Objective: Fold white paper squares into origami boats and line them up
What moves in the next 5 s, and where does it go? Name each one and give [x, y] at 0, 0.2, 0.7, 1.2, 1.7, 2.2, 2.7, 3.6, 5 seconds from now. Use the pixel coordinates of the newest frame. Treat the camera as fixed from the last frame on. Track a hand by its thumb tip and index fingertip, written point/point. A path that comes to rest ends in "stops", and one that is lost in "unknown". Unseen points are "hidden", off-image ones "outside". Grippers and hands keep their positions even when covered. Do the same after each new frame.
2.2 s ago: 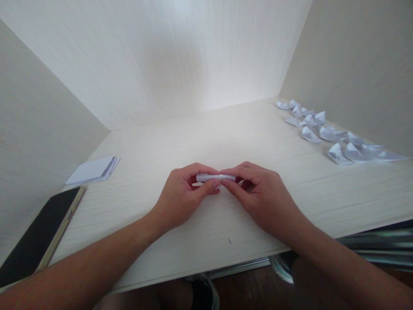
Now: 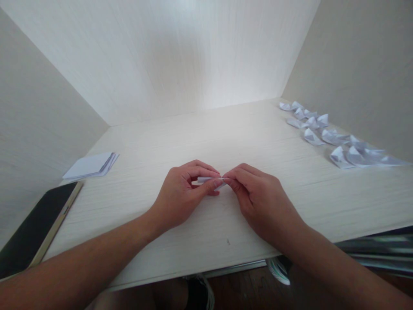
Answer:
folded white paper: [216, 181] [219, 182] [223, 177] [214, 179] [221, 183] [224, 178] [219, 175] [215, 179] [219, 170]
left hand: [226, 181]/[224, 181] [227, 182]/[226, 183] [229, 178]/[221, 170] [221, 169]/[215, 179] [228, 178]/[227, 177] [227, 186]/[229, 175] [228, 188]/[225, 171] [220, 171]/[220, 169] [217, 171]/[222, 164]
right hand: [229, 178]/[222, 188] [233, 178]/[230, 191] [237, 175]/[237, 190] [233, 179]/[235, 192] [231, 180]/[232, 182] [226, 181]/[225, 187] [216, 177]/[221, 172] [216, 171]/[219, 170] [219, 161]/[220, 158]

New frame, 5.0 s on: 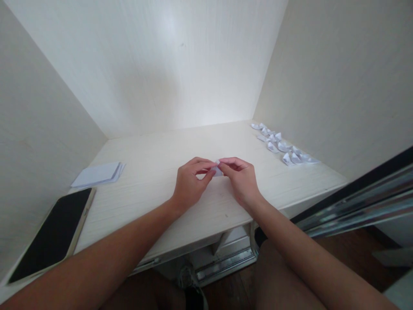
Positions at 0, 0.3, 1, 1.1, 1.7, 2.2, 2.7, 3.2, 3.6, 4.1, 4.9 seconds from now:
folded white paper: [217, 169] [216, 170] [212, 173] [212, 174] [213, 170] [215, 174] [216, 171] [214, 170] [209, 171] stops
left hand: [216, 169]/[219, 165] [217, 168]/[218, 166] [214, 163]/[210, 166] [214, 163]/[210, 166] [215, 164]/[213, 168] [214, 166]/[211, 169] [219, 174]/[212, 173] [218, 173]/[213, 171] [214, 164]/[207, 165] [208, 160]/[211, 165] [206, 164]/[210, 169]
right hand: [217, 163]/[218, 161] [216, 163]/[216, 162] [211, 167]/[213, 161] [212, 166]/[213, 161] [214, 165]/[216, 159] [213, 165]/[218, 162] [215, 165]/[221, 161] [213, 162]/[212, 165] [206, 157]/[208, 162] [207, 160]/[208, 163] [218, 186]/[218, 179]

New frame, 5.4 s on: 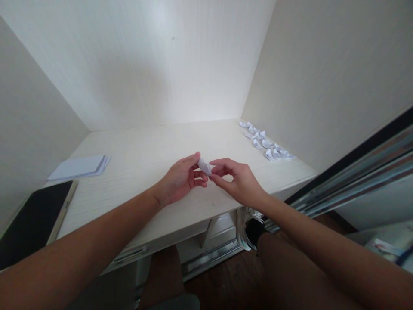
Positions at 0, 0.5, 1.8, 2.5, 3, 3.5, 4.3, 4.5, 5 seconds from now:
folded white paper: [205, 167] [204, 165] [205, 158] [209, 160] [215, 171] [214, 170] [214, 171] [214, 173] [214, 177]
left hand: [199, 154]/[205, 163] [197, 154]/[204, 161] [194, 151]/[202, 152] [201, 151]/[207, 158] [211, 165]/[215, 174] [211, 162]/[218, 169] [216, 174]/[215, 169] [215, 174]/[217, 169] [214, 175]/[217, 175]
right hand: [210, 177]/[208, 165] [213, 174]/[212, 174] [215, 164]/[213, 165] [216, 159]/[218, 157] [222, 167]/[219, 167] [215, 165]/[217, 160] [215, 173]/[215, 172] [214, 175]/[214, 174] [212, 178]/[213, 178]

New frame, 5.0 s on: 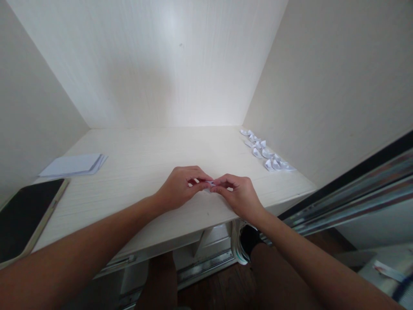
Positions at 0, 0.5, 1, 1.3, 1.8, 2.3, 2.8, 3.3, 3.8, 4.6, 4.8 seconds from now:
folded white paper: [210, 185] [209, 186] [204, 185] [206, 184] [207, 185] [207, 184] [206, 183] [213, 184] [206, 178] [207, 177] [205, 180]
left hand: [211, 183]/[214, 183] [211, 183]/[212, 177] [210, 181]/[207, 176] [210, 180]/[207, 175] [209, 179]/[207, 182] [208, 176]/[206, 181] [209, 175]/[205, 181] [216, 179]/[210, 186] [210, 170]/[207, 177] [210, 172]/[208, 175] [209, 178]/[208, 178]
right hand: [208, 186]/[210, 186] [206, 188]/[214, 183] [203, 184]/[206, 185] [201, 181]/[204, 189] [201, 180]/[208, 193] [207, 182]/[210, 193] [204, 185]/[208, 196] [199, 188]/[200, 194] [199, 185]/[201, 192] [203, 181]/[202, 190] [206, 178]/[203, 178]

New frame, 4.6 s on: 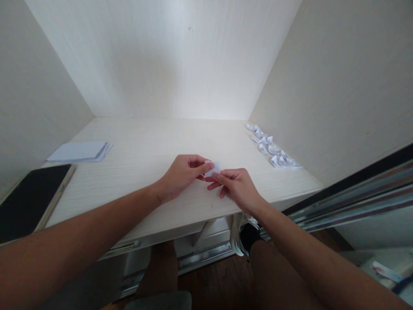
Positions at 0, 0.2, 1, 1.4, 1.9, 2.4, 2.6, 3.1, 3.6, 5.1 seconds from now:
folded white paper: [213, 170] [211, 173] [208, 183] [207, 185] [208, 184] [208, 184] [208, 185] [208, 187] [208, 188] [211, 190]
left hand: [217, 164]/[213, 168] [215, 171]/[213, 171] [206, 183]/[206, 178] [207, 184]/[207, 180] [205, 182]/[208, 179] [205, 182]/[206, 182] [205, 182]/[206, 183] [206, 187]/[207, 183] [202, 188]/[206, 187] [207, 186]/[209, 189]
right hand: [209, 173]/[207, 182] [212, 170]/[208, 171] [210, 185]/[209, 176] [210, 185]/[208, 177] [211, 185]/[209, 176] [211, 185]/[208, 176] [211, 185]/[209, 181] [208, 188]/[213, 190] [210, 187]/[212, 189] [215, 186]/[210, 189]

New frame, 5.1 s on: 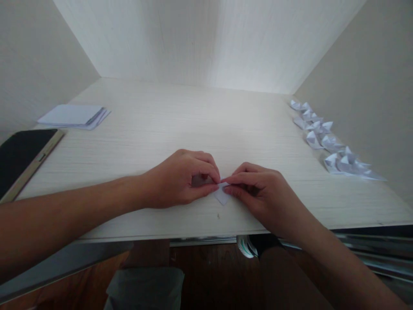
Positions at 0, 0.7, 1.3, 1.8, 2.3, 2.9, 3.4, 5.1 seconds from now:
right hand: [228, 186]/[219, 190] [239, 188]/[223, 188] [233, 196]/[221, 196] [232, 209]/[216, 204] [231, 216]/[219, 202] [234, 213]/[222, 203] [230, 189]/[221, 182] [224, 207]/[214, 198]

